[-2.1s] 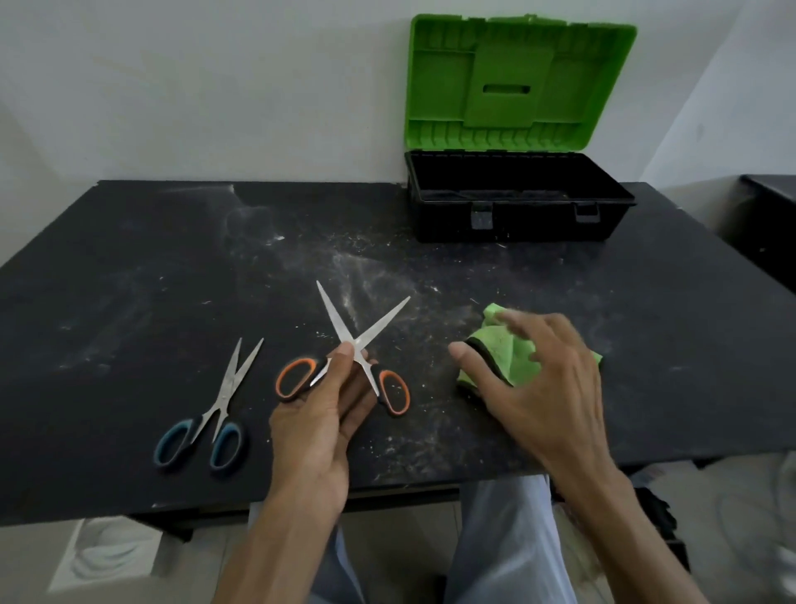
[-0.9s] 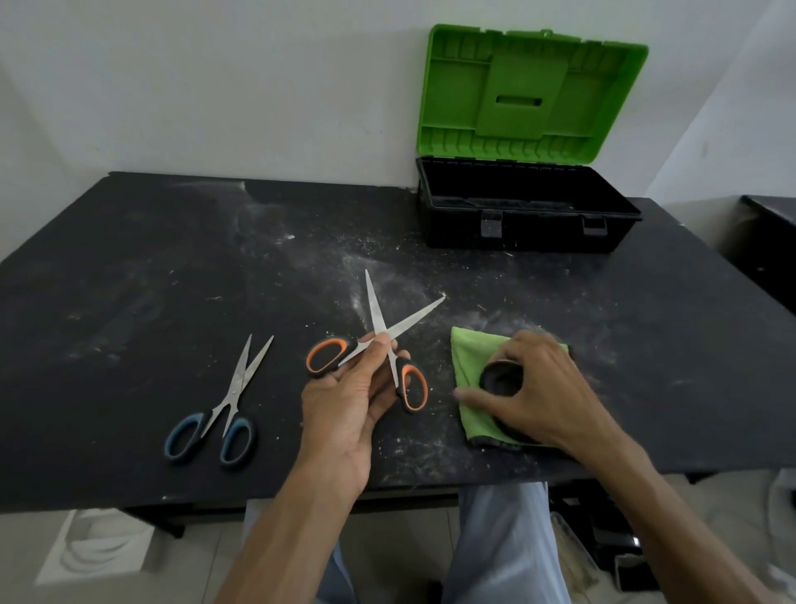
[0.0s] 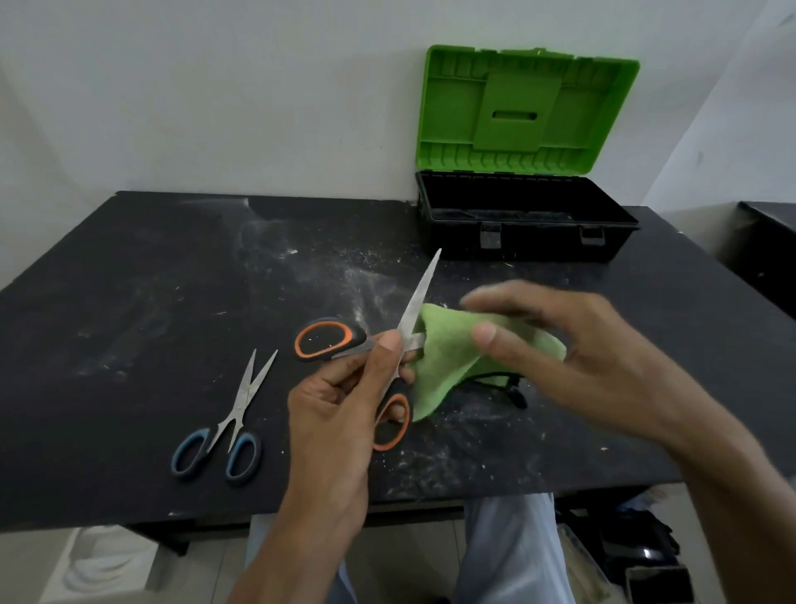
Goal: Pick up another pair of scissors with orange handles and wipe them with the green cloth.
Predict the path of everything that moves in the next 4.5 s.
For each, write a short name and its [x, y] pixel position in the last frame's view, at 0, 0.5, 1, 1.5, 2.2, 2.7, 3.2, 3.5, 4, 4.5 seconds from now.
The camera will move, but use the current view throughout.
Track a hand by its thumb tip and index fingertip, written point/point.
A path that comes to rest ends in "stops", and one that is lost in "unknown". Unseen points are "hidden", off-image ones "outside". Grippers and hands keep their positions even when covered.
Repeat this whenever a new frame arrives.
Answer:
orange-handled scissors: [397, 344] [407, 356] [426, 369] [431, 353] [423, 352] [434, 329] [404, 318] [364, 302] [392, 324] [383, 314]
green cloth: [470, 352] [483, 458] [498, 448] [492, 408] [540, 440] [507, 442] [504, 428] [543, 407] [538, 434] [526, 428]
left hand: [395, 342]/[411, 342] [420, 361]/[426, 350] [433, 368]/[446, 370] [441, 353]/[454, 357] [437, 354]/[445, 364] [448, 334]/[453, 343] [409, 315]/[423, 327] [369, 298]/[389, 311] [400, 324]/[417, 333] [393, 311]/[410, 322]
right hand: [477, 327]/[460, 307] [466, 375]/[451, 386] [479, 378]/[457, 378] [475, 346]/[448, 363] [496, 354]/[501, 390] [461, 349]/[474, 367] [466, 339]/[459, 350] [510, 319]/[501, 348] [479, 306]/[530, 372] [475, 307]/[533, 359]

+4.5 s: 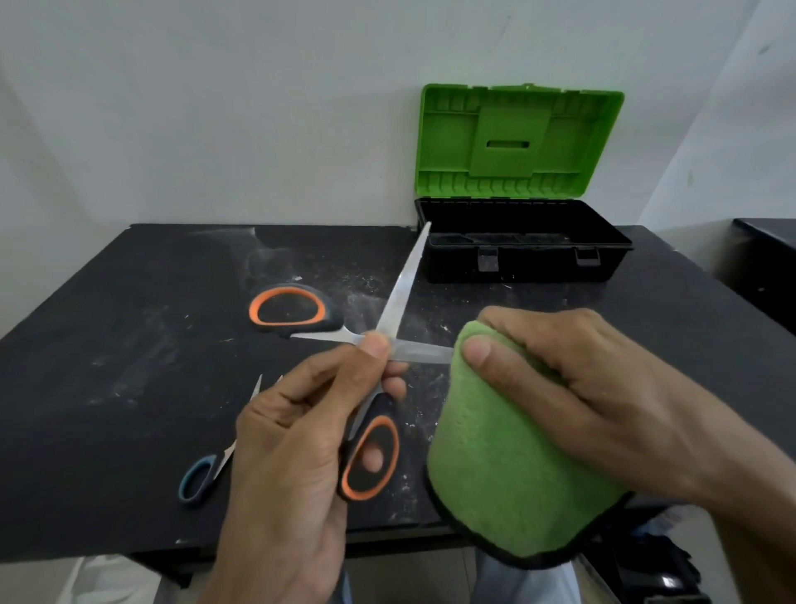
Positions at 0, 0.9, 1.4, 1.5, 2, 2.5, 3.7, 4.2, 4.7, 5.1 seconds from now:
orange-handled scissors: [379, 345] [365, 360] [364, 364] [333, 356] [386, 370] [328, 357] [377, 378] [401, 406] [380, 405] [370, 377]
green cloth: [516, 451] [567, 465] [527, 469] [542, 474] [517, 454] [579, 454] [535, 392] [540, 397] [529, 401] [444, 371]
left hand: [388, 343]/[405, 351] [366, 358]/[394, 372] [362, 365]/[389, 377] [337, 358]/[363, 368] [437, 377]/[403, 372] [327, 354]/[347, 370] [396, 385]/[399, 369] [427, 411]/[431, 409] [402, 409]/[406, 410] [386, 386]/[391, 373]
right hand: [465, 336]/[522, 384] [525, 341]/[527, 387] [533, 372]/[512, 388] [545, 370]/[531, 394] [523, 387]/[486, 396] [580, 366]/[553, 379] [573, 318]/[522, 338] [553, 333]/[517, 358] [547, 330]/[498, 338] [481, 360]/[448, 319]

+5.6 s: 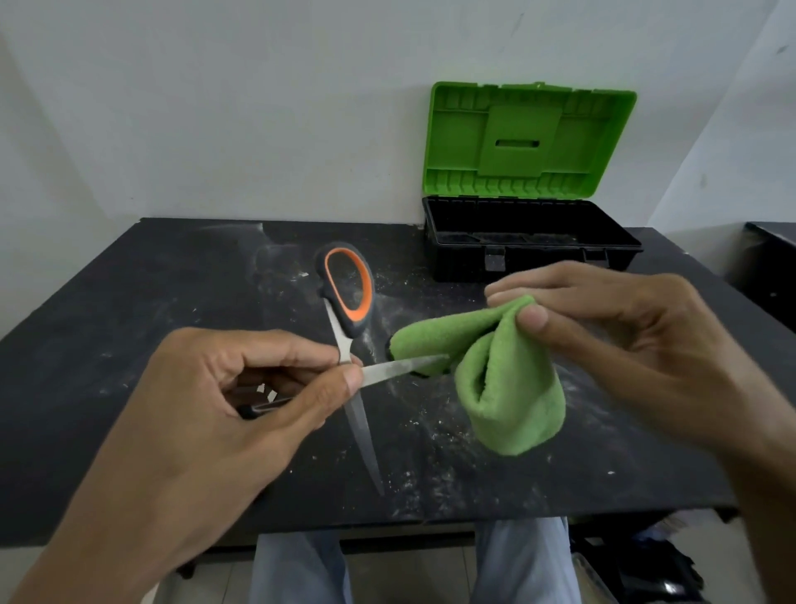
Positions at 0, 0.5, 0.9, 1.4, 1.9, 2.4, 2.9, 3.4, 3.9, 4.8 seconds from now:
orange-handled scissors: [351, 376] [376, 373] [397, 389] [362, 403] [369, 429] [388, 418] [407, 420] [403, 427] [394, 433] [386, 423]
green cloth: [500, 374] [517, 397] [485, 433] [464, 442] [443, 478] [485, 483] [498, 479] [479, 486] [500, 491] [506, 508]
left hand: [381, 383]/[372, 370] [392, 384]/[399, 363] [436, 408]/[426, 395] [400, 427]/[391, 402] [388, 442]/[389, 440] [402, 430]/[410, 434] [422, 423]/[424, 432] [416, 432]/[414, 437] [419, 423]/[407, 430] [407, 441]/[394, 423]
right hand: [532, 321]/[495, 306] [541, 327]/[518, 304] [473, 372]/[451, 359] [462, 388]/[441, 387] [436, 408]/[395, 408] [424, 411]/[414, 424] [447, 398]/[423, 417] [431, 418]/[425, 429] [445, 423]/[432, 425] [452, 412]/[460, 460]

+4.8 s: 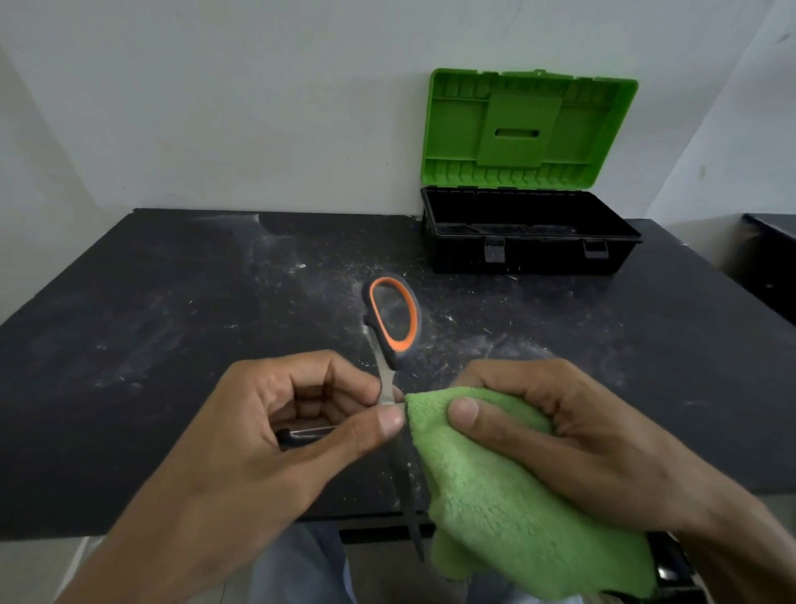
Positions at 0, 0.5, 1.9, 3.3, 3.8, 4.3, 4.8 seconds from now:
orange-handled scissors: [391, 413] [397, 436] [408, 380] [403, 377] [391, 372] [388, 360] [402, 365]
green cloth: [512, 498] [549, 518] [533, 463] [599, 452] [541, 435] [545, 429] [545, 460]
left hand: [413, 432]/[399, 413] [411, 453]/[407, 439] [441, 400]/[413, 383] [442, 388]/[414, 386] [429, 394]/[404, 382] [422, 387]/[394, 367] [421, 395]/[408, 369]
right hand: [457, 402]/[464, 451] [461, 418]/[511, 468] [470, 365]/[509, 414] [533, 348]/[521, 395] [487, 375]/[450, 355] [486, 344]/[469, 380] [476, 343]/[482, 404]

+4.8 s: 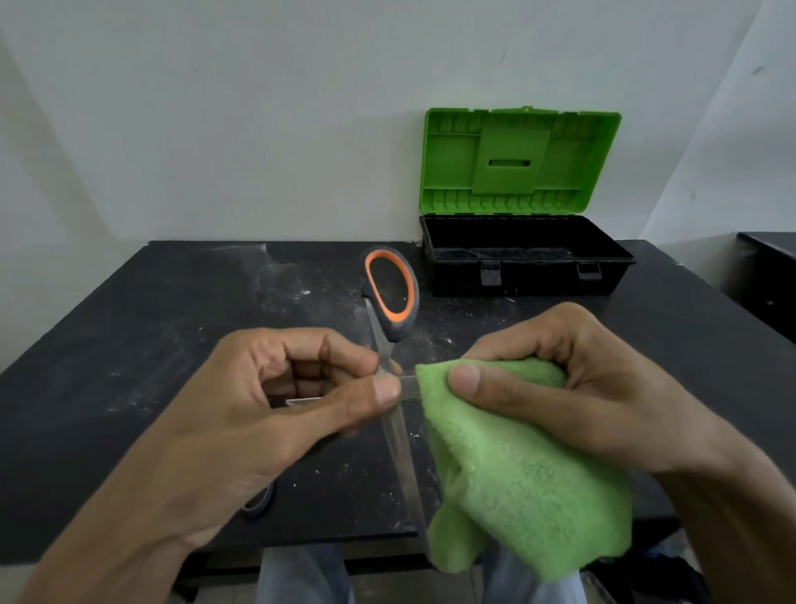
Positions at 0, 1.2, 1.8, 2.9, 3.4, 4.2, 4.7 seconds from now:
orange-handled scissors: [388, 385] [395, 371] [389, 359] [397, 360] [386, 360] [363, 360] [395, 381]
green cloth: [522, 471] [534, 487] [509, 462] [474, 448] [506, 476] [566, 376] [493, 417]
left hand: [402, 410]/[395, 388] [401, 356]/[409, 374] [400, 375]/[408, 360] [407, 362]/[418, 372] [394, 356]/[404, 379] [371, 349]/[377, 385] [410, 373]/[414, 405]
right hand: [457, 364]/[467, 421] [508, 390]/[453, 371] [450, 356]/[463, 400] [437, 362]/[417, 380] [432, 358]/[409, 385] [547, 282]/[514, 282] [478, 358]/[443, 353]

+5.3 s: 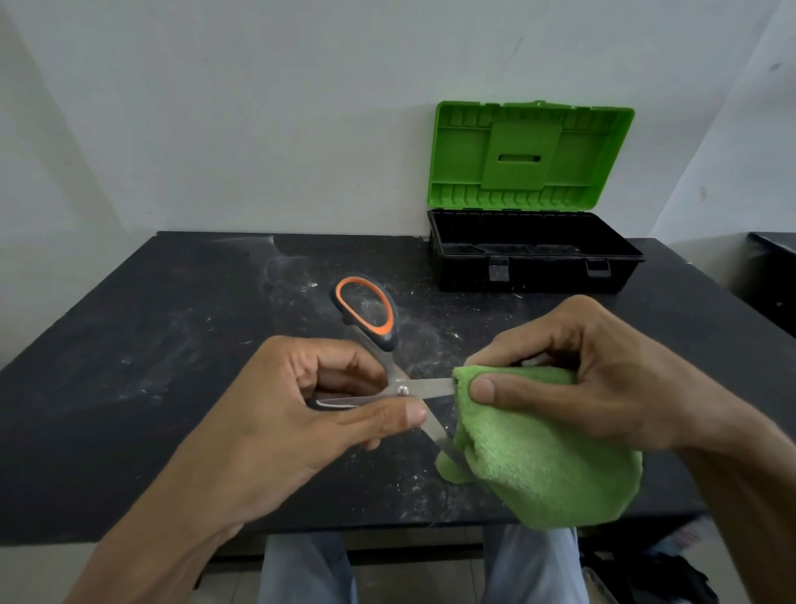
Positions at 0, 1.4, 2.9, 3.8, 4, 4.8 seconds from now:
orange-handled scissors: [403, 389] [424, 402] [380, 350] [392, 355] [384, 358] [398, 382]
green cloth: [545, 448] [530, 466] [541, 404] [534, 415] [526, 415] [492, 468]
left hand: [434, 416]/[411, 418] [463, 446]/[421, 432] [388, 349]/[381, 383] [409, 360]/[397, 395] [398, 364]/[388, 397] [422, 390]/[408, 424]
right hand: [480, 380]/[454, 383] [473, 397]/[465, 414] [543, 347]/[519, 340] [491, 96]/[474, 48] [520, 383]/[511, 340] [439, 378]/[419, 382]

